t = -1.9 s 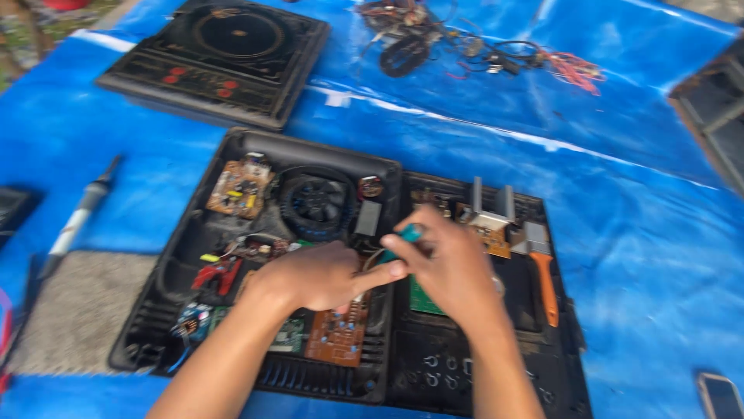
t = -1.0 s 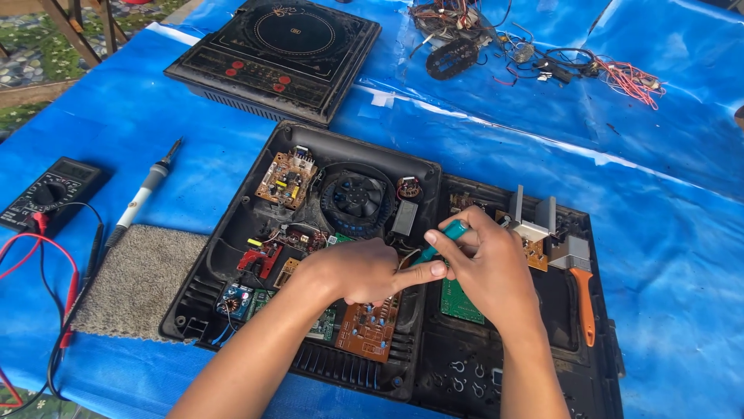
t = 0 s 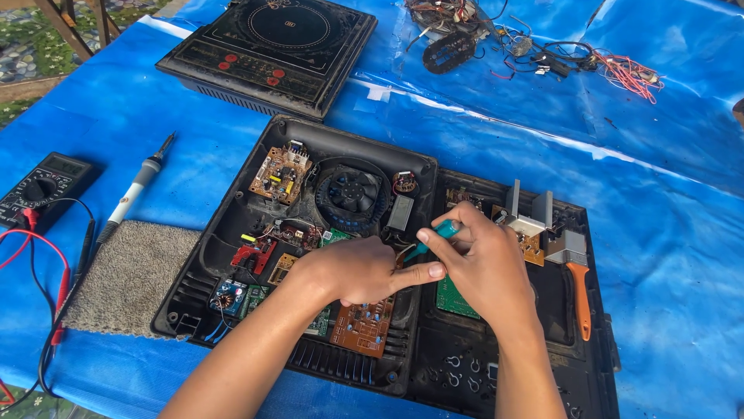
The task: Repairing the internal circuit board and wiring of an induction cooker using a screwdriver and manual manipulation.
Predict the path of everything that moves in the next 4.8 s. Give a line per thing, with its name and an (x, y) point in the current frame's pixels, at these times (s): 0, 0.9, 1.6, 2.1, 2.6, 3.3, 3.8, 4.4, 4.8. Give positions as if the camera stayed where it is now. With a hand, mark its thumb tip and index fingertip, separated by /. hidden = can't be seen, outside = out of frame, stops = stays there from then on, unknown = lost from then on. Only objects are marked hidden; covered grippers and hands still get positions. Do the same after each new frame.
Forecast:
left hand: (433, 270)/(367, 307) (433, 294)/(366, 306) (407, 334)/(362, 308) (402, 331)/(362, 308) stops
right hand: (429, 232)/(435, 229) (421, 234)/(427, 231) (422, 236)/(427, 233) (424, 233)/(430, 231) (416, 239)/(423, 239) (421, 239)/(424, 236) (424, 239)/(424, 236) (426, 241)/(419, 239) (425, 243)/(418, 240)

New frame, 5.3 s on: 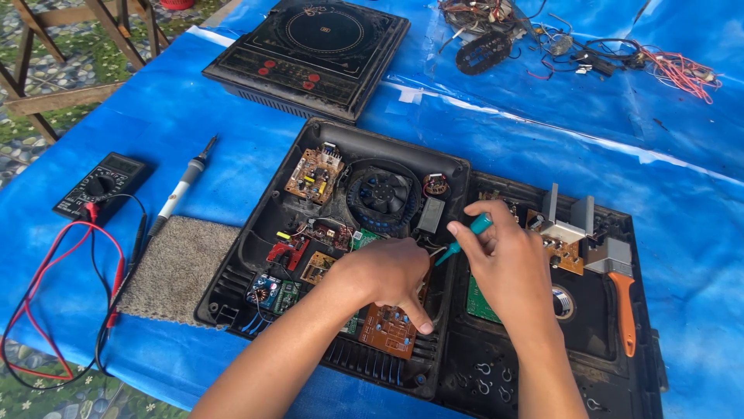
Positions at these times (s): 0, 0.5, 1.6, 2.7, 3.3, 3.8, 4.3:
teal-handled screwdriver: (462, 241) (455, 242) (447, 244) (473, 242) (602, 256) hidden hidden
left hand: (429, 330)/(392, 307) (425, 335)/(385, 304) (421, 331)/(385, 301) (425, 328)/(384, 296) (474, 344)/(458, 337) (499, 363)/(480, 349) (495, 368)/(479, 358)
right hand: (458, 227)/(468, 220) (451, 239)/(468, 234) (443, 239)/(455, 238) (476, 227)/(490, 225) (589, 258)/(579, 255) unknown

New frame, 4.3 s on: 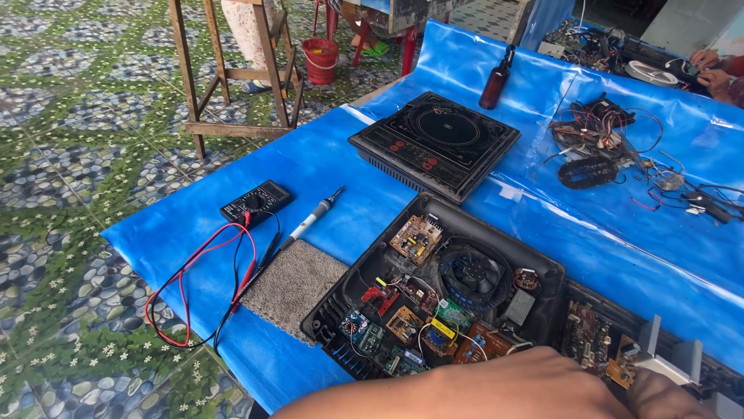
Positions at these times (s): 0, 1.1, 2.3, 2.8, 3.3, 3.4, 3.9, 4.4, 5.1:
teal-handled screwdriver: hidden (644, 384) (585, 340) (600, 346) (539, 340) (537, 340) (512, 335) stops
left hand: outside outside/(615, 395) (626, 385)/(584, 339) (590, 350)/(563, 341) (462, 386)/(467, 355) (465, 391)/(462, 376) (467, 402)/(443, 391) (465, 399)/(442, 391) (469, 399)/(447, 385)

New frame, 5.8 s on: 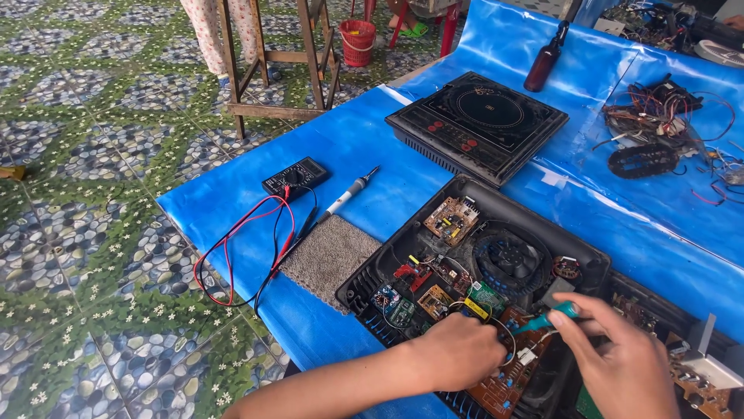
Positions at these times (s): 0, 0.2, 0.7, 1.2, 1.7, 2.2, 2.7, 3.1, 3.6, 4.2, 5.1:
left hand: (496, 372)/(482, 361) (497, 374)/(482, 362) (498, 379)/(478, 365) (496, 377)/(480, 366) (496, 374)/(482, 365) (494, 375)/(478, 366) (493, 372)/(478, 367) (493, 370)/(478, 366) (491, 379)/(472, 372) (487, 377)/(470, 372) (469, 363)/(468, 371)
right hand: (551, 320)/(553, 306) (545, 324)/(560, 323) (543, 332)/(544, 316) (556, 324)/(549, 298) (561, 329)/(554, 300) (560, 331)/(555, 302) (534, 331)/(544, 325) (538, 338)/(548, 338) (554, 331)/(551, 316) (557, 328)/(556, 307) (550, 340)/(531, 316)

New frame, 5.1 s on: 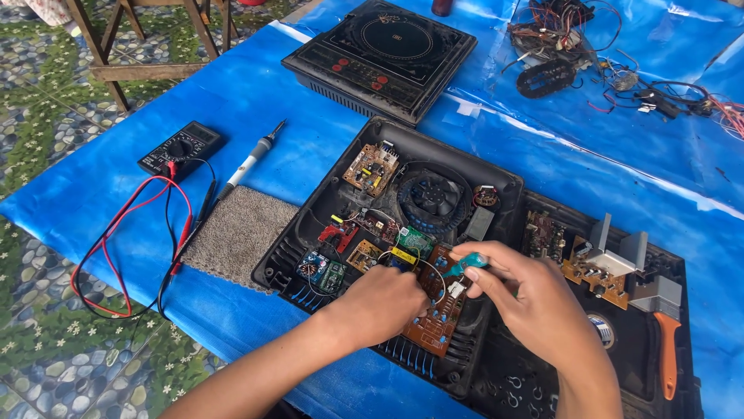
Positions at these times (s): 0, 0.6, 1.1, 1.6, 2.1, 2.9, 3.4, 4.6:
teal-handled screwdriver: (462, 265) (470, 257) (470, 253) (461, 259) (470, 254) stops
left hand: (405, 307)/(406, 314) (406, 306)/(407, 312) (405, 307)/(409, 313) (412, 309)/(407, 315) (419, 310)/(411, 309) (410, 309)/(406, 313) stops
right hand: (470, 272)/(452, 251) (476, 258)/(469, 242) (477, 255)/(473, 235) (459, 263)/(462, 249) (475, 255)/(475, 235) (472, 256)/(469, 241) (469, 257)/(465, 240) (473, 251)/(471, 236)

